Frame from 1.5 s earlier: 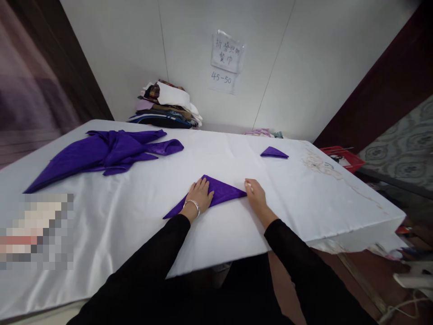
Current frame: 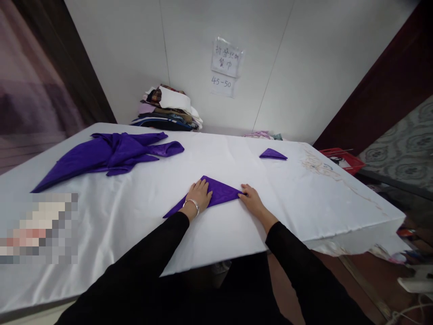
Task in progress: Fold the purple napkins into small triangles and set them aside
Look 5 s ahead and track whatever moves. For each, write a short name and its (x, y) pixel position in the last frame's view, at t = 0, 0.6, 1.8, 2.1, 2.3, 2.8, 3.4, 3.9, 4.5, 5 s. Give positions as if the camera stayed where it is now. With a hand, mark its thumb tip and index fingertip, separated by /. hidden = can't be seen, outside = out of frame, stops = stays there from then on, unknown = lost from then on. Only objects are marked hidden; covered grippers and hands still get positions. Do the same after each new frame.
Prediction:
left hand: (211, 191)/(208, 184) (225, 193)/(210, 184) (215, 192)/(209, 183) (216, 191)/(209, 183) unknown
right hand: (239, 195)/(241, 196) (238, 192)/(243, 197) (215, 210)/(215, 192) (225, 204)/(225, 189) (230, 202)/(230, 188) (210, 200)/(211, 185) (210, 193)/(209, 182) (207, 195)/(207, 184) (207, 196)/(207, 185) unknown

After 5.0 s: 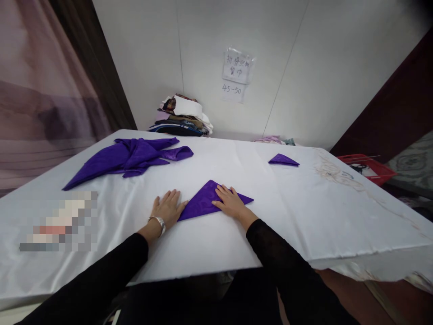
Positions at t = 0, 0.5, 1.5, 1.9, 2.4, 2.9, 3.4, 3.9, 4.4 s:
left hand: (186, 201)/(181, 191) (214, 199)/(209, 187) (217, 207)/(213, 192) (218, 209)/(213, 194) unknown

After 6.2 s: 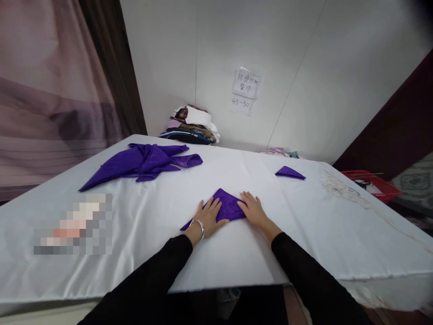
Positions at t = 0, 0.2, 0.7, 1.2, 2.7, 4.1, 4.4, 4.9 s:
right hand: (240, 202)/(240, 194) (225, 209)/(225, 197) (230, 203)/(232, 193) (219, 209)/(220, 197) stops

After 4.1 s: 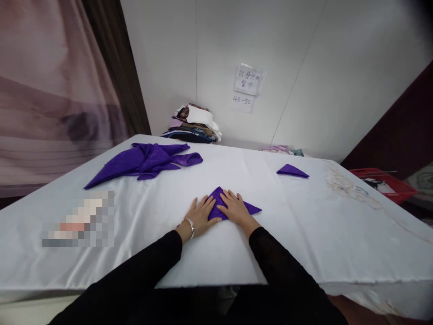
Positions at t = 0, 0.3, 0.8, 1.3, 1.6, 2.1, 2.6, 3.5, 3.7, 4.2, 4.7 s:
left hand: (220, 218)/(216, 200) (207, 222)/(204, 204) (224, 216)/(219, 199) stops

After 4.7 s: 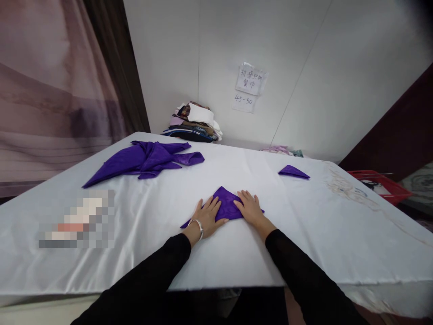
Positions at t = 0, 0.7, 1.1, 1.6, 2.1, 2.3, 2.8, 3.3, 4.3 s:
right hand: (237, 201)/(239, 193) (250, 198)/(251, 193) (236, 202)/(239, 193) (254, 198)/(255, 192) (236, 198)/(238, 191) (239, 197)/(242, 190) (248, 195)/(251, 190) unknown

